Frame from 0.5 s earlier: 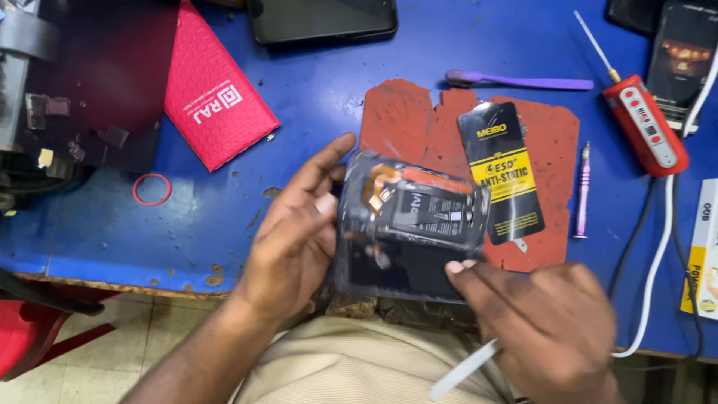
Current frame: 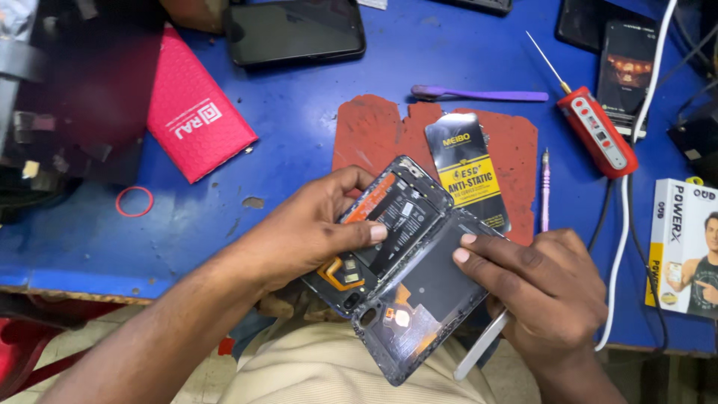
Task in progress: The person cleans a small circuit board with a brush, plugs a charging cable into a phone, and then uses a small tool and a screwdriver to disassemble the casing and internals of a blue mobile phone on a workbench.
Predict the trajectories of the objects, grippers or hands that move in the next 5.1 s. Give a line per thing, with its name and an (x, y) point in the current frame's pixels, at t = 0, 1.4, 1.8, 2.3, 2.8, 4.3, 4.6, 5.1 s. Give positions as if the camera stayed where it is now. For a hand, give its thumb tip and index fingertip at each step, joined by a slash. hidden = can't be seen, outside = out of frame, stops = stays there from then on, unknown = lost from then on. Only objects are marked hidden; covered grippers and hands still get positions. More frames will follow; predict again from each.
opened phone body with exposed battery: (378, 236) (348, 169) (331, 168) (383, 220) stops
black phone back cover: (432, 297) (442, 275) (564, 228) (524, 104) (397, 141) (308, 172) (307, 174) (300, 174)
metal tweezers: (489, 334) (507, 344) (646, 306) (563, 193) (432, 312) (516, 152) stops
red rotary glue remover tool: (597, 131) (597, 131) (597, 131) (597, 131) (597, 131) (495, 243) (483, 242) (485, 257)
left hand: (386, 233)/(389, 207) (348, 163)/(347, 128) (334, 164)/(336, 128) (396, 214)/(413, 178) (412, 170)/(433, 158) (258, 128)/(340, 99) (260, 135)/(331, 100) (251, 134)/(318, 92)
right hand: (477, 277)/(464, 248) (518, 262)/(500, 250) (581, 251)/(584, 226) (572, 147)/(574, 132) (432, 246)/(446, 223) (468, 258)/(483, 201) (464, 251)/(479, 205) (468, 267)/(480, 222)

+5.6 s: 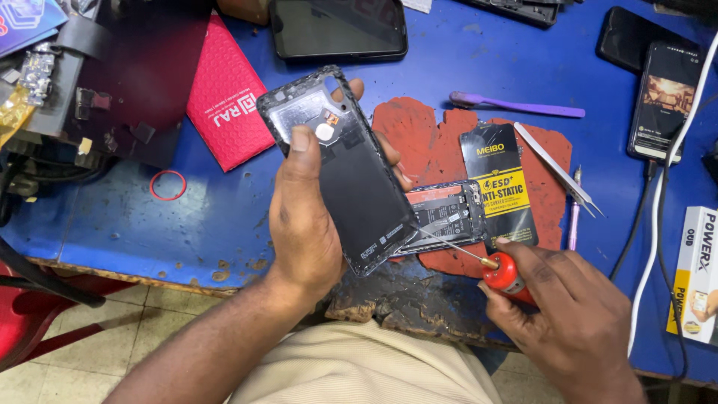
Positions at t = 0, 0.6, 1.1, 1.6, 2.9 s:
black phone back cover: (339, 171) (315, 166) (310, 164) (302, 164) (292, 161)
red rotary glue remover tool: (516, 284) (487, 298) (480, 301) (462, 310) (453, 311)
left hand: (292, 132)/(351, 89) (244, 144)/(314, 84) (238, 151)/(305, 82) (228, 159)/(294, 83) (220, 167)/(285, 87)
right hand: (488, 289)/(510, 243) (459, 299)/(480, 250) (449, 303)/(472, 257) (436, 305)/(459, 264) (430, 311)/(448, 268)

